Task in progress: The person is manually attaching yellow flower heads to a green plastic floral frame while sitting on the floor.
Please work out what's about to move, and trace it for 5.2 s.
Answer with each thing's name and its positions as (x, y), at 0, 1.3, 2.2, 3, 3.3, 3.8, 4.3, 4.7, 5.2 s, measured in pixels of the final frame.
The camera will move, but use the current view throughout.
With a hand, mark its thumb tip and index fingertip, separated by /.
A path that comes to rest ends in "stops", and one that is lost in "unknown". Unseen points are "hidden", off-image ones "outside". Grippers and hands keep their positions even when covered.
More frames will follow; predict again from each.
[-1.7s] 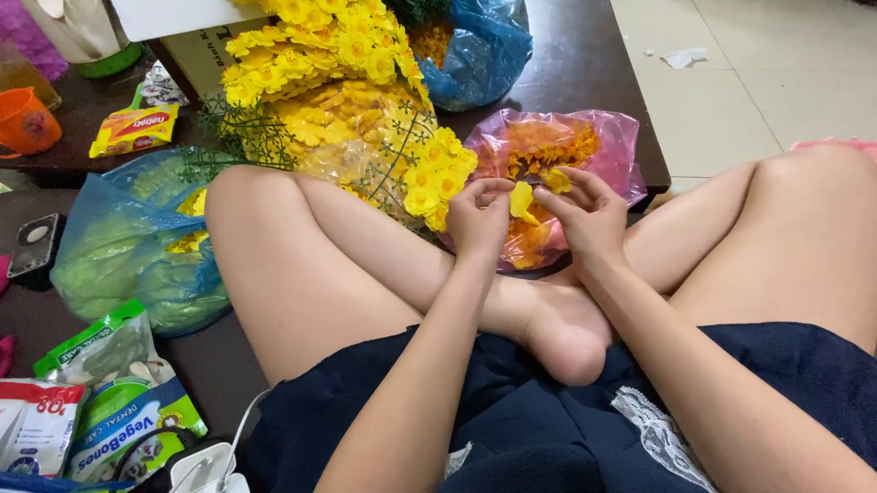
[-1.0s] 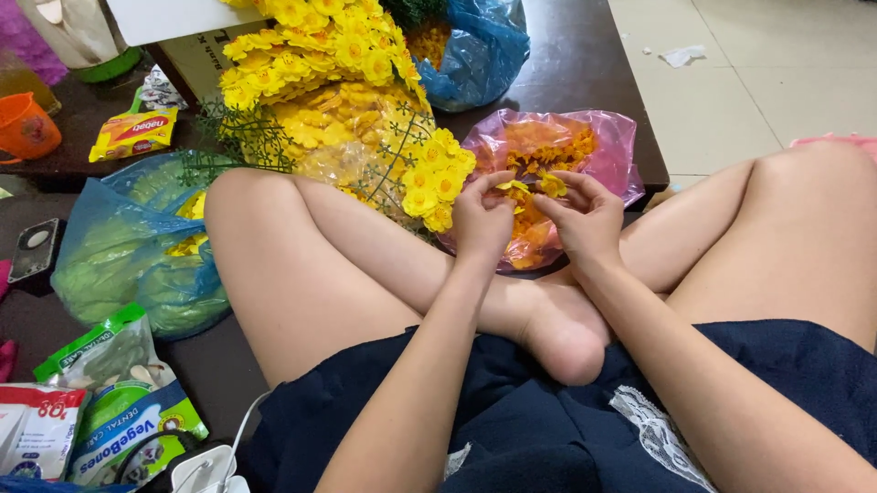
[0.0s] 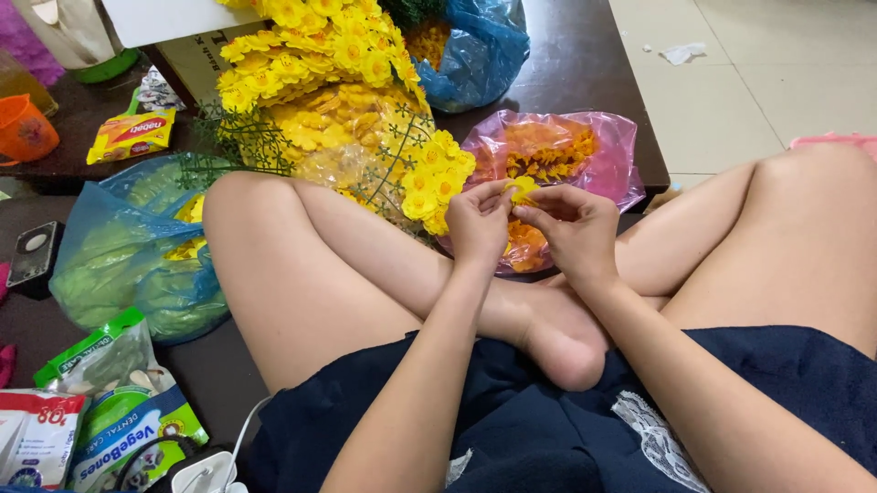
yellow flower head: (522, 190) (541, 191) (551, 193) (548, 197) (551, 197) (562, 190) (551, 196) (555, 194) (518, 199)
yellow petal layer: hidden hidden hidden (510, 214) (511, 209) (502, 202) (514, 205) (502, 208) (501, 195)
left hand: (511, 191)/(508, 181) (533, 210)/(522, 178) (500, 214)/(499, 205) (506, 205)/(501, 201) (499, 200)/(499, 198) (496, 200)/(485, 188) (501, 197)/(497, 188) (518, 211)/(519, 197) (492, 186)/(484, 184)
right hand: (515, 212)/(530, 192) (537, 187)/(540, 177) (545, 183)/(548, 180) (526, 215)/(543, 190) (525, 212)/(544, 188) (535, 196)/(559, 177) (523, 210)/(544, 186) (529, 196)/(546, 185) (514, 204)/(511, 181)

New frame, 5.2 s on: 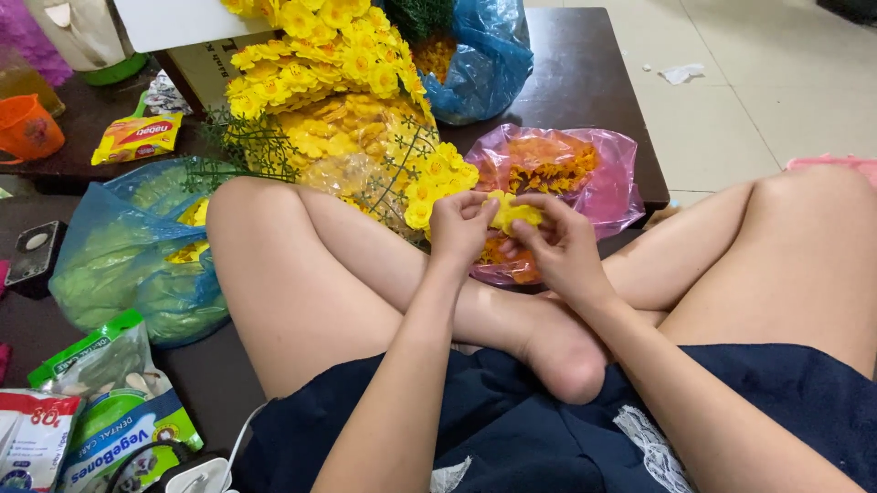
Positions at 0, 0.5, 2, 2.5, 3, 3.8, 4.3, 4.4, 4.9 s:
green plastic floral frame with yellow flowers: (422, 182) (422, 182) (422, 182) (422, 182) (422, 182) (422, 161) (409, 127) (412, 132) (427, 134)
yellow flower head: (521, 214) (518, 213) (525, 229) (527, 226) (544, 221) (538, 220) (541, 219) (543, 217) (550, 216)
left hand: (495, 200)/(487, 197) (509, 204)/(509, 202) (512, 194)/(521, 215) (507, 189)/(515, 206) (497, 203)/(501, 225) (386, 148)/(387, 143) (393, 153)/(380, 164) (412, 188)/(396, 193) (450, 173)/(423, 182)
right hand: (518, 219)/(515, 196) (511, 230)/(523, 211) (525, 238)/(537, 222) (508, 240)/(525, 212) (528, 219)/(540, 210) (532, 214)/(539, 206) (534, 213)/(541, 205) (537, 212)/(544, 205) (556, 207)/(555, 204)

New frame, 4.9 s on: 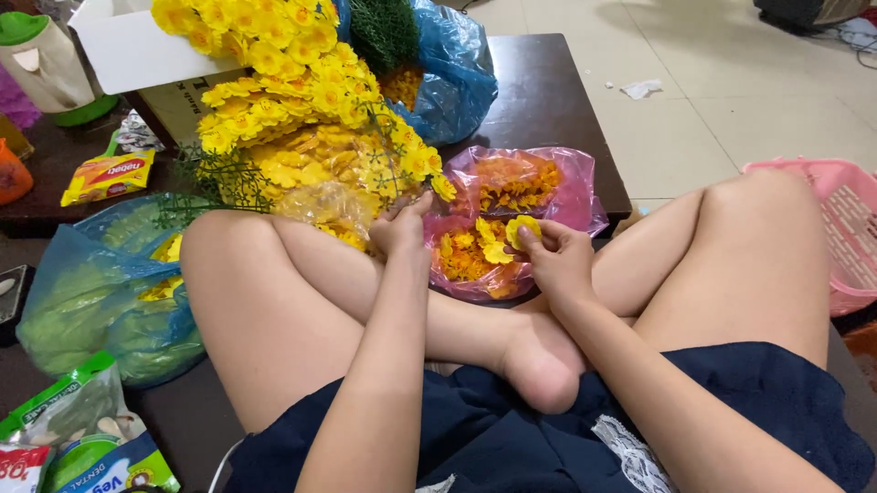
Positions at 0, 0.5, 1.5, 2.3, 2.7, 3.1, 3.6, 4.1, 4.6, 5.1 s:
green plastic floral frame with yellow flowers: (401, 159) (391, 151) (507, 186) (510, 188) (508, 194) (510, 189) (526, 186) (532, 185) (524, 179) (559, 185)
yellow flower head: (522, 231) (528, 226) (475, 244) (480, 245) (483, 243) (480, 242) (500, 234) (510, 228) (500, 225) (528, 219)
left hand: (424, 195)/(400, 205) (395, 171)/(393, 185) (477, 231)/(467, 208) (479, 235)/(471, 216) (481, 241)/(477, 219) (478, 239)/(475, 222) (492, 227)/(495, 219) (501, 227)/(507, 219) (493, 218)/(499, 212) (515, 212)/(522, 210)
right hand: (527, 223)/(526, 220) (529, 220)/(531, 214) (476, 255)/(480, 243) (475, 250)/(480, 241) (479, 249)/(484, 241) (481, 249)/(486, 243) (497, 237)/(505, 233) (507, 230)/(517, 232) (495, 225)/(509, 227) (522, 226)/(537, 219)

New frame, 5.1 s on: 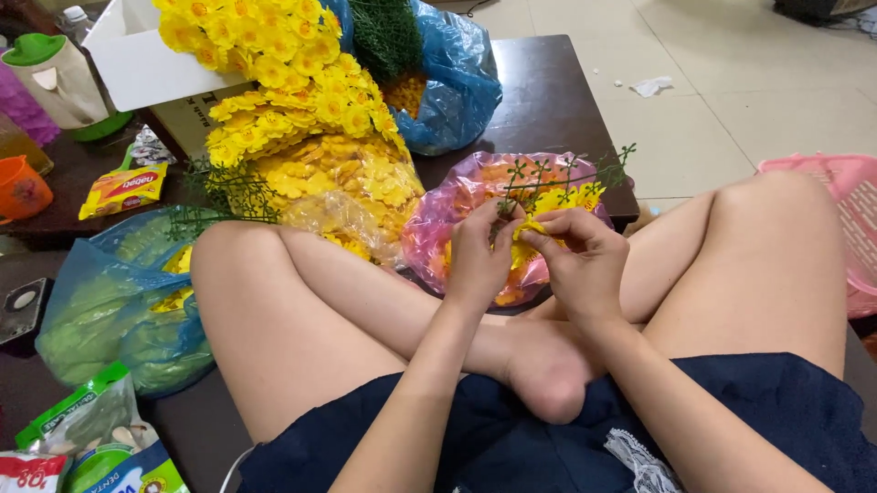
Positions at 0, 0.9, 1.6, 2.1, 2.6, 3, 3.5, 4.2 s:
green plastic floral frame with yellow flowers: (559, 192) (542, 187) (538, 194) (545, 197) (535, 198) (540, 199) (536, 202) (527, 208)
left hand: (516, 220)/(523, 218) (507, 229)/(513, 223) (504, 231)/(510, 224) (502, 223)/(511, 226) (504, 226)/(509, 230) (512, 228)/(514, 229) (499, 236)/(509, 226) (501, 236)/(507, 230)

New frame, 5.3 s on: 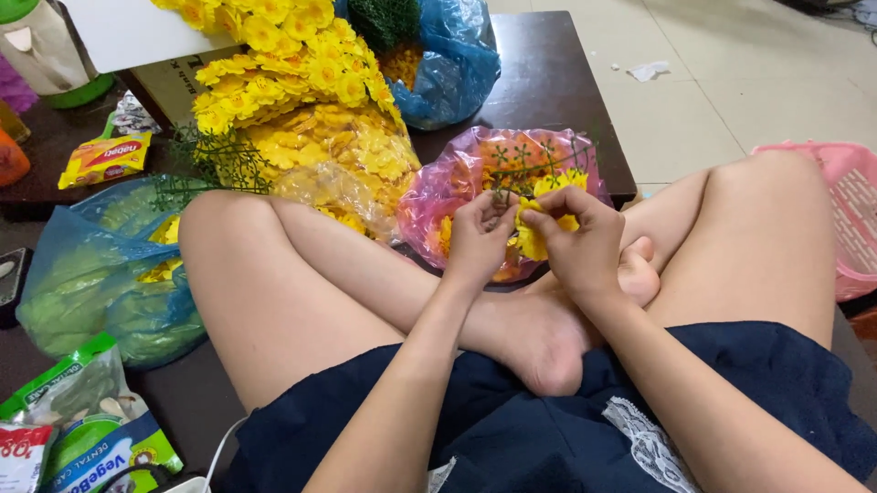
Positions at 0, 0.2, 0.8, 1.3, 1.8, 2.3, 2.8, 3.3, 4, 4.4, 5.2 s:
green plastic floral frame with yellow flowers: (544, 181) (549, 165) (377, 158) (371, 162) (380, 169) stops
yellow flower head: (529, 214) (511, 196) hidden hidden hidden hidden hidden hidden hidden hidden hidden
yellow flower head: hidden hidden (486, 215) (486, 215) (481, 214) (498, 199) (486, 212) (496, 217) (526, 204) stops
left hand: (517, 208)/(518, 199) (504, 198)/(498, 187) (380, 184)/(391, 192) (397, 194)/(387, 202) (426, 211)/(399, 218) (485, 212)/(483, 203) (473, 213)/(475, 206) (490, 217)/(493, 214) (434, 212)/(414, 222) (439, 209)/(427, 215) (411, 185)/(418, 199)
right hand: (526, 214)/(536, 204) (523, 192)/(519, 179) (584, 198)/(584, 184) (512, 221)/(513, 212) (477, 227)/(490, 211) (492, 205)/(510, 196) (498, 198)/(504, 194) (490, 222)/(491, 206) (521, 205)/(531, 196) (523, 205)/(531, 198) (512, 208)/(524, 205)

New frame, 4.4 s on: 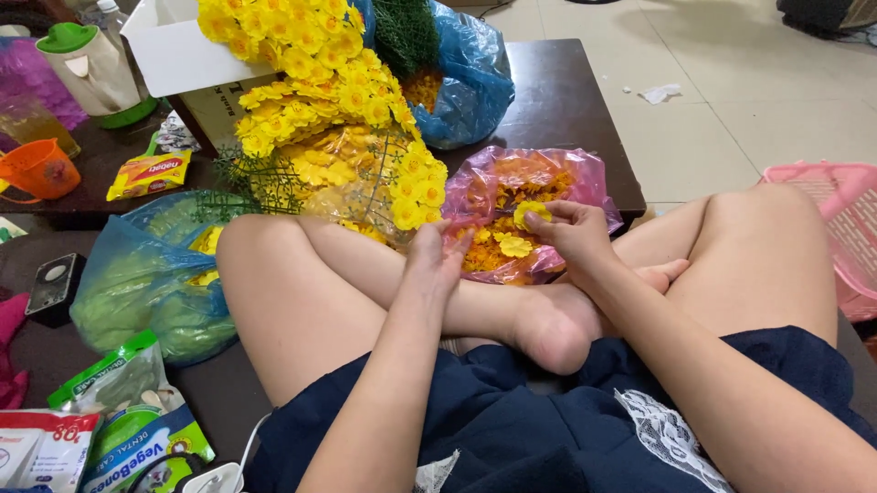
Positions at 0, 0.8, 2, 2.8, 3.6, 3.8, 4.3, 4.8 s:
green plastic floral frame with yellow flowers: (400, 185) (396, 177) (398, 177) (408, 175) (428, 185) stops
yellow flower head: (530, 215) (529, 218) (509, 224) (506, 216) (471, 215) (473, 213) stops
left hand: (450, 220)/(439, 226) (424, 197)/(430, 210) (415, 215)/(431, 209) (445, 206)/(444, 210) (467, 219)/(458, 212) (473, 219)/(464, 208) stops
right hand: (528, 215)/(536, 209) (518, 217)/(530, 215) (510, 224)/(514, 219) (511, 210)/(511, 211) (474, 222)/(484, 207) (476, 222)/(486, 208) (476, 218)/(488, 209) (472, 213)/(481, 207)

